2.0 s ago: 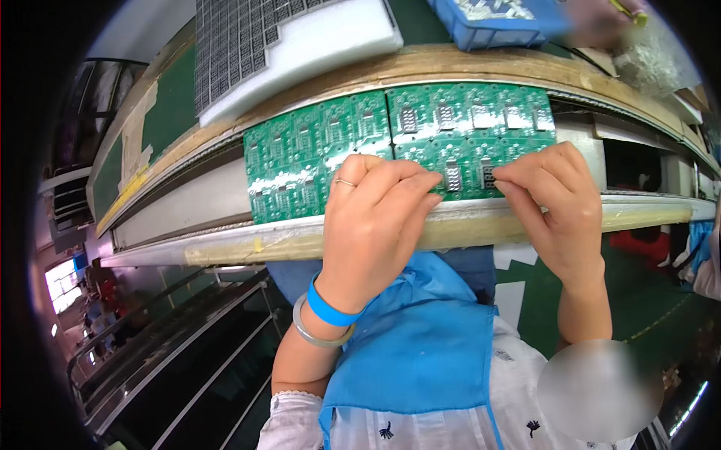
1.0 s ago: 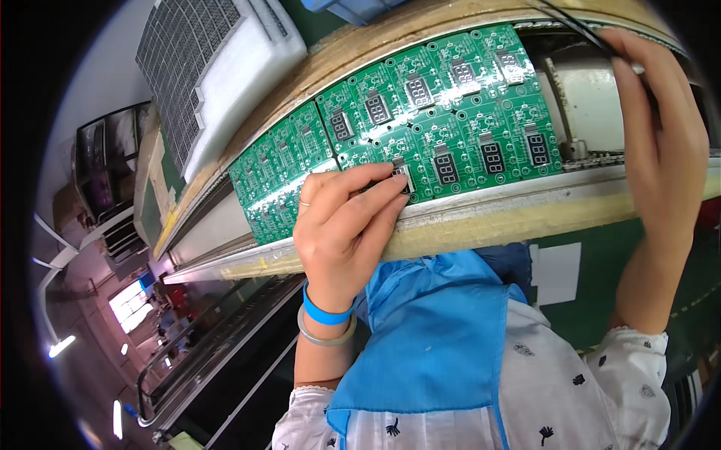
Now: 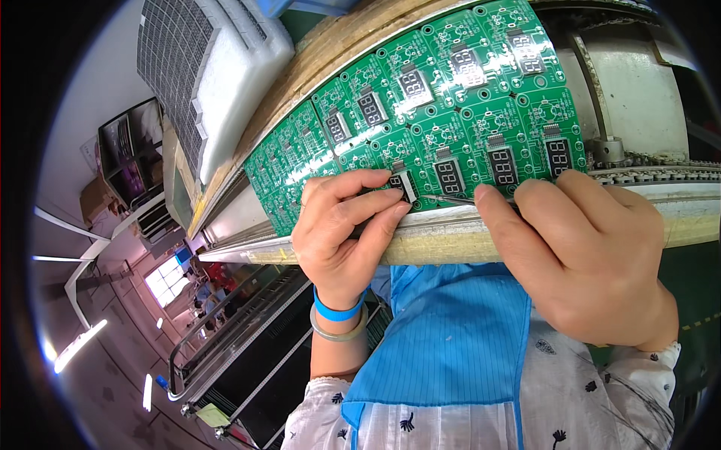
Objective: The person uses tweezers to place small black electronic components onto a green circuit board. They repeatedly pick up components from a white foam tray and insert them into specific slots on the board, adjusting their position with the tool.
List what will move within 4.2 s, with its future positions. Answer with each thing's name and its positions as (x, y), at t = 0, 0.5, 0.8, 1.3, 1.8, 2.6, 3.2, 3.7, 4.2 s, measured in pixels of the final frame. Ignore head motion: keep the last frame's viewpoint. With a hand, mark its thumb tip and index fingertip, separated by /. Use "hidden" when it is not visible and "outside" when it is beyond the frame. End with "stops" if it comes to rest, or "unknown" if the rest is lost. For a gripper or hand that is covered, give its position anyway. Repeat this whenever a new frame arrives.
black metal tweezers: (464, 200) (451, 198) (448, 198) (450, 198) stops

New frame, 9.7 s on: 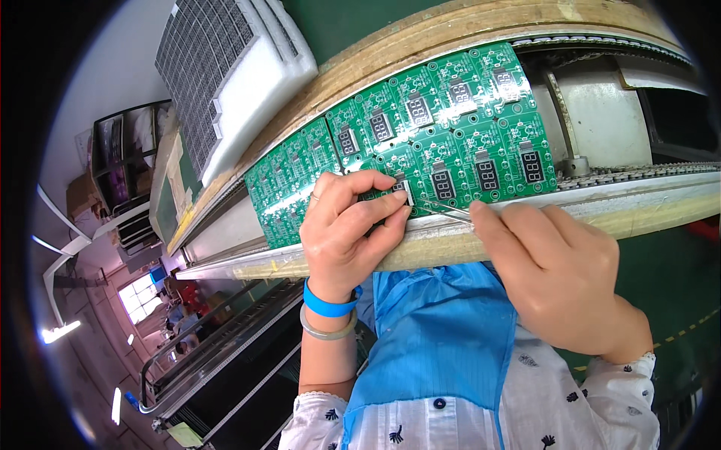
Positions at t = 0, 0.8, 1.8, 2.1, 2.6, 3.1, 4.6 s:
black metal tweezers: (455, 213) outside outside outside (427, 156) (421, 170) (420, 112)
left hand: (400, 205)/(400, 196) (395, 201)/(389, 189) (395, 201)/(384, 189) (407, 198)/(402, 186) (395, 215)/(394, 198) stops
right hand: (506, 250)/(486, 209) outside unknown

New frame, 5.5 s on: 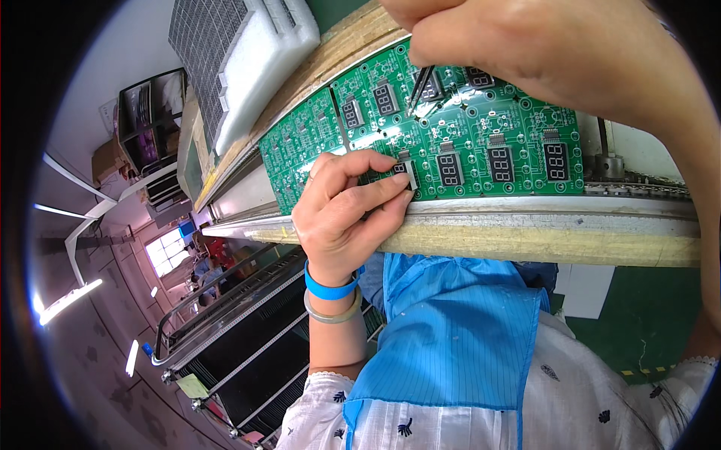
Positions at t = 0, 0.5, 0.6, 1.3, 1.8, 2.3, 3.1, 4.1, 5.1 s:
black metal tweezers: (421, 84) (423, 94) (425, 93) (425, 92) (425, 93) (437, 123) (424, 157) (429, 151) (424, 88)
right hand: (472, 58)/(461, 39) (471, 63)/(456, 43) (472, 63)/(455, 43) (472, 63)/(452, 44) (474, 65)/(450, 47) (474, 74)/(451, 56) (471, 99)/(443, 81) (475, 97)/(440, 81) (482, 73)/(437, 48)

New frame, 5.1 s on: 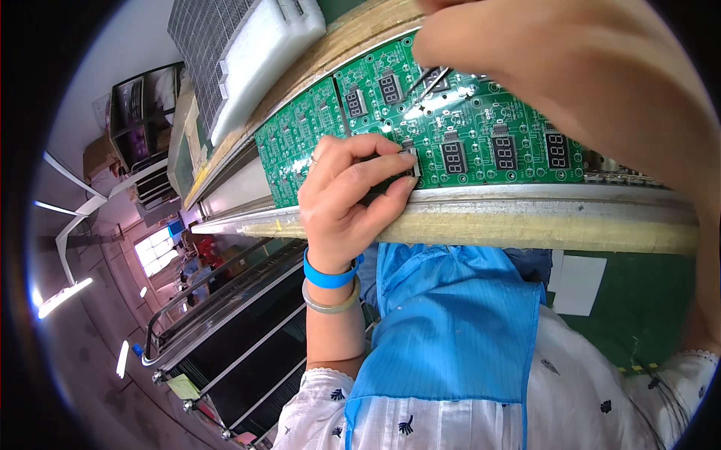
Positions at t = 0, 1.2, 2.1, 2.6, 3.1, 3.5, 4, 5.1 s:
black metal tweezers: (431, 80) (447, 180) outside outside stops
black three-digit display module: hidden hidden hidden hidden hidden hidden (278, 238) (303, 283)
left hand: (407, 179)/(406, 162) (412, 181)/(418, 161) (362, 182)/(352, 168) (361, 188)/(351, 179) (362, 188)/(352, 182) (358, 188)/(348, 181) (333, 232)/(346, 198) (364, 272)/(353, 229)
right hand: (486, 68)/(445, 43) (498, 239)/(472, 189) outside unknown

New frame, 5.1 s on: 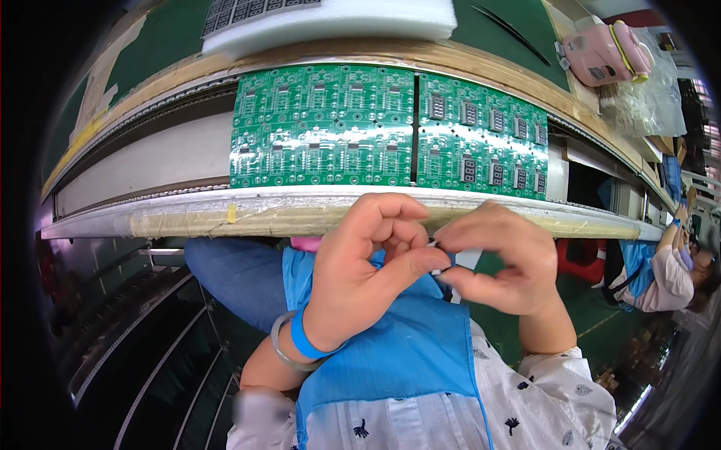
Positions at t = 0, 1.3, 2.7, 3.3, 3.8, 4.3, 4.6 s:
black three-digit display module: (437, 256) (429, 165) (455, 161) (443, 165) stops
left hand: (439, 256)/(422, 213) (404, 225)/(397, 212) (403, 182)/(420, 167) (397, 186)/(415, 168) stops
right hand: (445, 271)/(443, 240) (456, 183)/(455, 168) (463, 228)/(476, 209) (464, 239)/(479, 218) (465, 241)/(482, 219) (464, 239)/(479, 216) (478, 239)/(491, 218)

